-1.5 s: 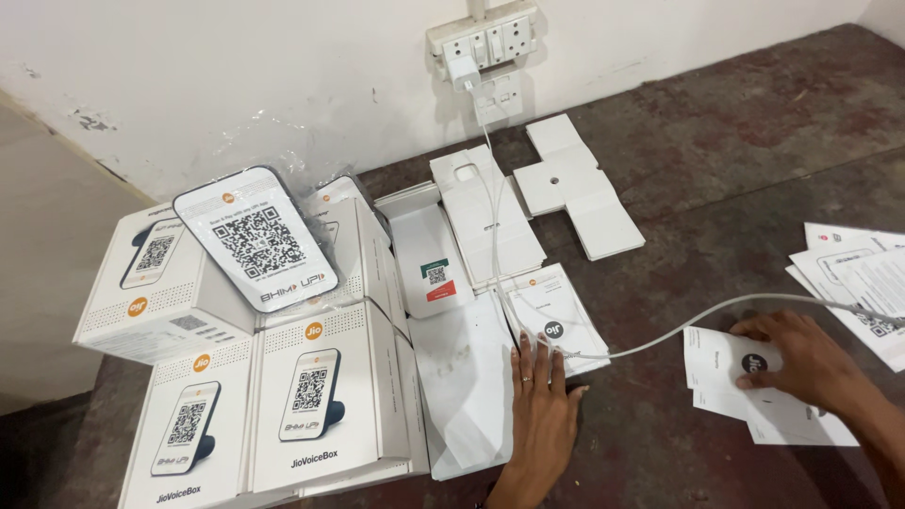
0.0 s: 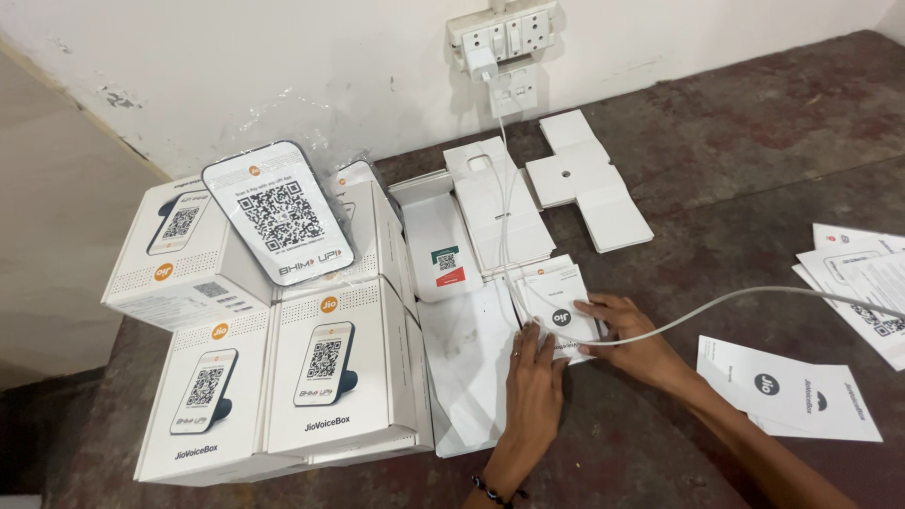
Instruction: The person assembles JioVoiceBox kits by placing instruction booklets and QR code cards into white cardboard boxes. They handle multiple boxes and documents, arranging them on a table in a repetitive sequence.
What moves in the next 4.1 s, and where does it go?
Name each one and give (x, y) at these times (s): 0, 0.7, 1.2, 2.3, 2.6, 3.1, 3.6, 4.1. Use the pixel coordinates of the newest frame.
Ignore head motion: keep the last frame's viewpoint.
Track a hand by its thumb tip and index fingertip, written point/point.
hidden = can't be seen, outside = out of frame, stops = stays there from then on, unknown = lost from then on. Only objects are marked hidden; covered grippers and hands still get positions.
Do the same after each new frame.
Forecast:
white Jio warranty booklet: (755, 382) (755, 382) (755, 382) (755, 382) (738, 369) (690, 316) (630, 307) (647, 332)
right hand: (585, 351)/(576, 301) (598, 351)/(583, 312) (598, 353)/(583, 312) (796, 424)/(796, 339) (781, 415)/(786, 362) (769, 319)/(778, 305) (708, 302)/(700, 285) (693, 346)/(702, 324)

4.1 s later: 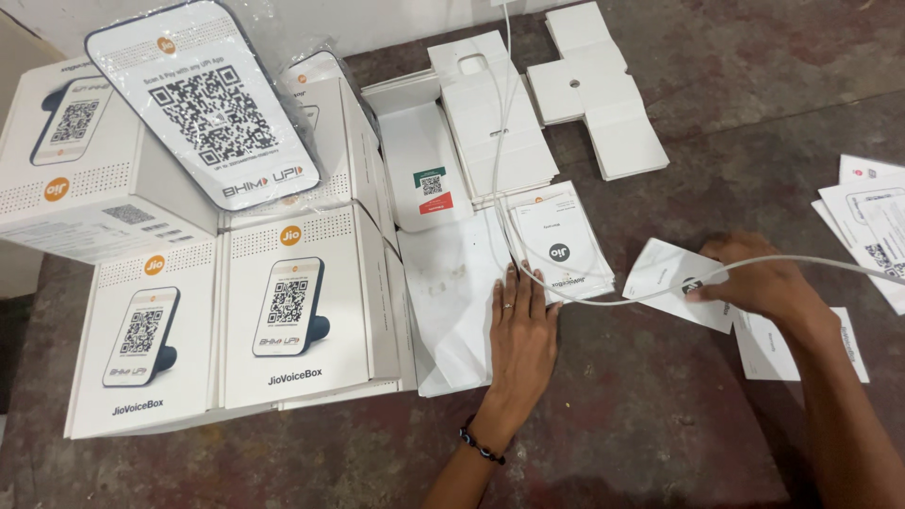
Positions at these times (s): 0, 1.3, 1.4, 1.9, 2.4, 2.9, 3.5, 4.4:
white Jio warranty booklet: (682, 286) (559, 247) stops
left hand: (554, 305)/(534, 271) (552, 301)/(534, 268) (550, 301)/(533, 269) (543, 303)/(532, 269) (546, 299)/(523, 269) (545, 299)/(526, 268) (540, 299)/(525, 271) (537, 298)/(527, 272)
right hand: (695, 291)/(705, 269) (589, 295)/(586, 253) (588, 293)/(585, 252) (590, 290)/(585, 252) (587, 292)/(587, 250) (589, 291)/(589, 251) (590, 287)/(587, 251) (763, 339)/(754, 277)

